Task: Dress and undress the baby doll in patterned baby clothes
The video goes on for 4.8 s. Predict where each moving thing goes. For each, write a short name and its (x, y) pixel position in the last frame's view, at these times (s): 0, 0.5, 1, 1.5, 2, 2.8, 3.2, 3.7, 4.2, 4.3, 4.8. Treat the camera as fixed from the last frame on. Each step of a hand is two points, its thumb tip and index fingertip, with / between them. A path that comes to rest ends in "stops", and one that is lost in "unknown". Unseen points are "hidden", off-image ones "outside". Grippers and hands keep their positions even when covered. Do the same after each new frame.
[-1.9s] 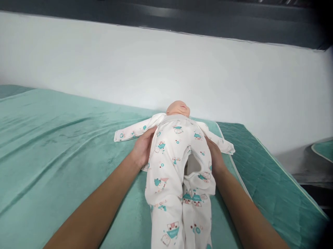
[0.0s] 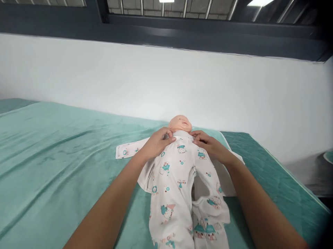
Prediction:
white patterned baby pants: (183, 187) (186, 183) (188, 193) (192, 213) (193, 233) (198, 246) (199, 246) (199, 221) (200, 229) (202, 234) (189, 210)
left hand: (175, 138)/(171, 140) (170, 132)/(167, 135) (168, 137)/(174, 135) (158, 183)/(160, 170) outside outside outside outside outside outside (156, 211)/(165, 197)
right hand: (194, 141)/(196, 146) (192, 132)/(193, 139) (198, 137)/(194, 137) outside outside outside outside outside outside outside (232, 231)/(219, 217)

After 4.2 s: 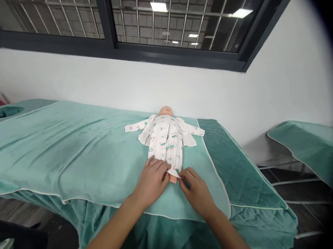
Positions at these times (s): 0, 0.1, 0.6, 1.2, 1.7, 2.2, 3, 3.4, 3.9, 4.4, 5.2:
white patterned baby pants: (166, 144) (166, 145) (166, 149) (166, 147) (166, 146) (164, 151) stops
white patterned baby shirt: (185, 132) (185, 132) (185, 132) (185, 132) (185, 132) (185, 132) (184, 135) (183, 134) (166, 128) (164, 135) (166, 139)
left hand: (167, 172)/(172, 171) (167, 177)/(172, 176) (149, 150)/(154, 144) (159, 143)/(161, 141) (156, 143)/(156, 143) (151, 151)/(150, 153) (132, 140)/(129, 141) (133, 141)/(129, 135) (134, 129)/(129, 129) (156, 120)/(159, 122) (168, 112)/(167, 114)
right hand: (182, 178)/(179, 179) (182, 181)/(179, 182) (184, 153)/(180, 150) (173, 146)/(170, 143) (174, 149)/(170, 142) (179, 155)/(174, 154) (192, 143)/(196, 141) (193, 133)/(194, 135) (173, 137)/(170, 140) (166, 114)/(169, 119) (168, 114)/(167, 115)

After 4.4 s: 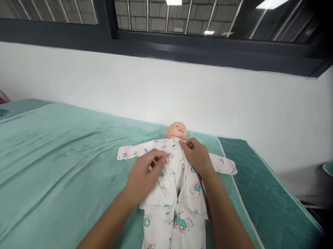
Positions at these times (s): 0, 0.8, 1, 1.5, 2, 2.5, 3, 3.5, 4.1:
left hand: (166, 160)/(171, 161) (185, 138)/(183, 140) (183, 139)/(182, 141) (183, 139)/(181, 140) (180, 141)/(180, 139) (178, 141)/(178, 145) (180, 143)/(180, 146) (182, 141)/(182, 146) (181, 144)/(182, 145)
right hand: (182, 141)/(186, 149) (185, 141)/(183, 141) (187, 140)/(182, 141) (183, 142)/(181, 141) (182, 146)/(179, 141) (186, 143)/(183, 143) (184, 143)/(181, 143) (182, 146)/(182, 145) (182, 146)/(182, 146)

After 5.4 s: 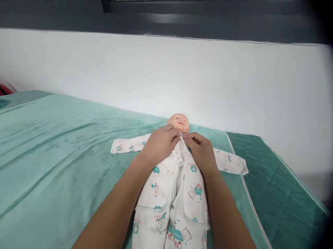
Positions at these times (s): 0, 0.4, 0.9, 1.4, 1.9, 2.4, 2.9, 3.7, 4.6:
left hand: (177, 136)/(180, 141) (177, 139)/(178, 142) (176, 135)/(183, 137) (172, 134)/(182, 135) (168, 135)/(176, 139) (168, 150)/(174, 149) (175, 155)/(175, 158) (179, 154)/(179, 155) (182, 159)/(177, 157)
right hand: (185, 134)/(186, 145) (185, 135)/(185, 143) (185, 134)/(184, 142) (185, 134)/(182, 141) (184, 142)/(179, 137) (193, 160)/(192, 157) (185, 160)/(184, 158) (185, 156)/(185, 159) (176, 163)/(179, 155)

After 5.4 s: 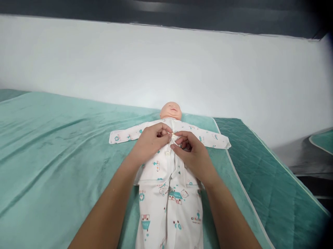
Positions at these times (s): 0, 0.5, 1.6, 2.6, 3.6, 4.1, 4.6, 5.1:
left hand: (172, 136)/(173, 135) (171, 154)/(168, 155) (174, 153)/(173, 154) (172, 157)/(172, 156) (169, 159)/(170, 154) (171, 156)/(168, 161) (155, 124)/(156, 129) (136, 139)/(140, 126)
right hand: (173, 145)/(175, 136) (178, 153)/(189, 164) (176, 145)/(181, 163) (180, 141)/(178, 154) (172, 151)/(173, 153) (172, 150)/(173, 153) (189, 140)/(190, 142) (181, 148)/(181, 132)

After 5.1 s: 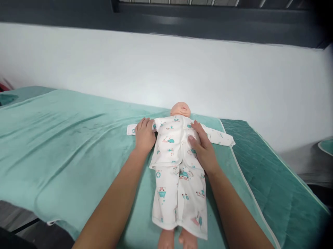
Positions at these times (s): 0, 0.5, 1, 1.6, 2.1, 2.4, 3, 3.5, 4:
white patterned baby pants: (180, 194) (180, 194) (180, 194) (180, 194) (178, 192) (180, 196) (177, 195) (173, 202) (178, 199)
left hand: (150, 131)/(154, 121) (130, 132)/(131, 122) (125, 130)/(129, 122) (126, 130)/(131, 125) (126, 130)/(131, 126) (125, 133)/(128, 126) (149, 215)/(150, 202) (146, 234)/(148, 238) (167, 239)/(161, 212)
right hand: (190, 138)/(191, 125) (216, 144)/(223, 132) (228, 145)/(226, 141) (228, 192)/(232, 179) (198, 236)/(199, 218) outside/(209, 237) (182, 231)/(176, 225) outside/(168, 243) outside/(195, 232)

